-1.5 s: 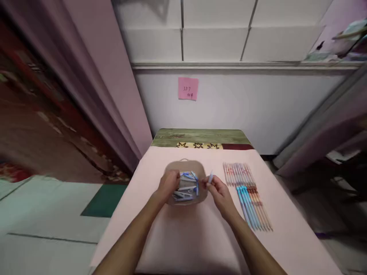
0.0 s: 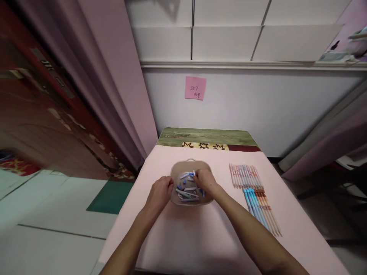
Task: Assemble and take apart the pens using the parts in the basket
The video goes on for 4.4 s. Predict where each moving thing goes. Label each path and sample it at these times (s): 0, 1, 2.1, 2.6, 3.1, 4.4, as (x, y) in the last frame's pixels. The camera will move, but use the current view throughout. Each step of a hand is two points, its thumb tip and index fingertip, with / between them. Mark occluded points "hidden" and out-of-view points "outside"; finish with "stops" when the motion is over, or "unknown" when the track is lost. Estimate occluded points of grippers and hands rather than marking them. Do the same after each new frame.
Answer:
beige plastic basket: (192, 183) (190, 184) (189, 205) (190, 207) (191, 205) (196, 184)
light blue pen barrel piece: hidden hidden hidden (207, 188) (209, 174) (210, 167)
left hand: (171, 184)/(173, 186) (171, 192)/(172, 185) (168, 215)/(168, 206) (159, 223)/(157, 213) (174, 220)/(171, 217) unknown
right hand: (195, 176)/(197, 178) (187, 192)/(187, 191) (193, 201)/(196, 197) (208, 189)/(208, 187) (209, 176)/(210, 174) (210, 170)/(212, 170)

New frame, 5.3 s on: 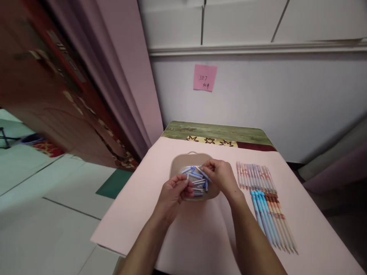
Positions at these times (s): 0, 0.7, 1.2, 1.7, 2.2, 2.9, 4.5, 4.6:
left hand: (190, 180)/(187, 180) (170, 161)/(172, 161) (186, 166)/(189, 168) unknown
right hand: (202, 169)/(202, 170) (237, 149)/(237, 150) (230, 151)/(230, 150) (224, 152)/(226, 151) (223, 151)/(224, 152) (224, 150)/(225, 151) (218, 154)/(219, 152) (219, 153)/(219, 151)

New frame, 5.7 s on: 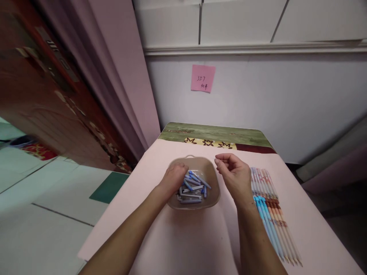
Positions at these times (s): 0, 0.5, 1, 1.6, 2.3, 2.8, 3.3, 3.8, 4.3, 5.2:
light blue pen barrel with tip: hidden hidden (176, 180) (178, 181) (181, 185) (165, 179) (162, 183) (164, 184) (165, 184) (170, 183)
left hand: (184, 174)/(188, 176) (189, 172)/(193, 172) (177, 181)/(179, 179) (178, 182)/(179, 177) (184, 186)/(184, 184) (165, 181)/(166, 178) (162, 183)/(163, 181) (166, 185)/(166, 184) (165, 184)/(166, 184) (170, 185)/(172, 184)
right hand: (216, 161)/(216, 158) (218, 160)/(218, 158) (193, 179)/(191, 178) (192, 184)/(190, 184) (191, 187)/(188, 191) (201, 173)/(201, 176) (198, 186)/(194, 187) (197, 186)/(194, 189) (198, 188)/(195, 189) (208, 165)/(205, 165)

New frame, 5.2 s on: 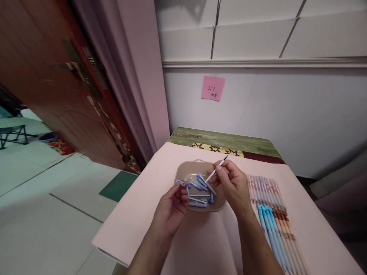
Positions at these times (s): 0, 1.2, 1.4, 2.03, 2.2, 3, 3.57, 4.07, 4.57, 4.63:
beige plastic basket: (200, 186) (200, 186) (200, 186) (200, 186) (200, 186) (200, 186) (200, 186) (199, 185) (189, 207) (188, 208)
light blue pen barrel with tip: (181, 183) (182, 183) (179, 183) (171, 182) (172, 182) (169, 186) (169, 185) (164, 183) (154, 188) (152, 190)
white pen refill: (216, 169) (202, 177) (208, 174) (224, 172) (212, 167) hidden hidden hidden hidden hidden
left hand: (180, 184)/(182, 183) (181, 185)/(184, 181) (179, 184)/(180, 180) (172, 183)/(174, 181) (172, 184)/(174, 182) (172, 188)/(173, 185) (171, 186)/(172, 184) (168, 186)/(168, 184) (157, 191)/(157, 189) (155, 192)/(156, 190)
right hand: (217, 167)/(214, 167) (205, 183)/(200, 176) (211, 180)/(207, 173) (223, 168)/(219, 168) (213, 171)/(210, 172) (204, 188)/(205, 189) (205, 190)/(204, 189) (216, 175)/(218, 170) (215, 202)/(220, 183) (215, 204)/(221, 186)

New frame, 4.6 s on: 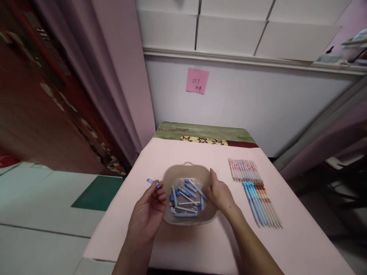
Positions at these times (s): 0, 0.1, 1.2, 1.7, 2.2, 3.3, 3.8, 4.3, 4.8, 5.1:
light blue pen barrel with tip: (154, 183) (152, 184) (148, 198) (151, 199) (154, 199) (170, 198) (173, 200) (151, 193) (148, 193) (152, 192)
left hand: (157, 185)/(158, 182) (155, 186)/(157, 184) (150, 200)/(153, 196) (150, 201)/(153, 195) (153, 204)/(155, 197) (177, 201)/(178, 201) (180, 202)/(180, 203) (151, 193)/(153, 190) stops
right hand: (211, 186)/(213, 169) (211, 188)/(215, 171) (200, 192)/(199, 189) (178, 184)/(181, 182) (177, 182)/(180, 181) (187, 206)/(185, 206) (185, 208)/(185, 206) (200, 178)/(200, 178) (197, 176)/(194, 177) (196, 179)/(196, 182)

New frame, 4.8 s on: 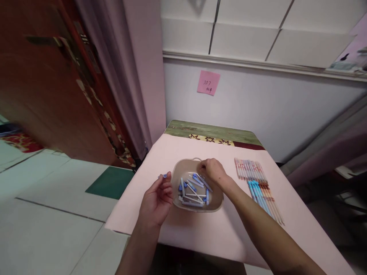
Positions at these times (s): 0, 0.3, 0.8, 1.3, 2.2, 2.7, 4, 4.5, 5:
light blue pen barrel with tip: (163, 176) (167, 177) (175, 180) (182, 183) (182, 182) (175, 180) (177, 181) stops
light blue pen upper barrel: hidden hidden hidden hidden hidden (199, 175) (201, 192) (201, 192) (197, 189)
left hand: (164, 178)/(167, 174) (165, 178)/(167, 175) (174, 181)/(177, 179) (185, 184)/(186, 185) (179, 181)/(180, 181) (178, 180)/(178, 182) (184, 183)/(187, 182) (188, 184)/(189, 182) (190, 183)/(192, 183)
right hand: (205, 169)/(202, 170) (204, 172)/(203, 175) (200, 173)/(201, 174) (193, 188)/(190, 190) (213, 173)/(212, 173) (206, 177)/(205, 175) (206, 196)/(200, 190) (205, 195)/(204, 193) (205, 193)/(205, 189)

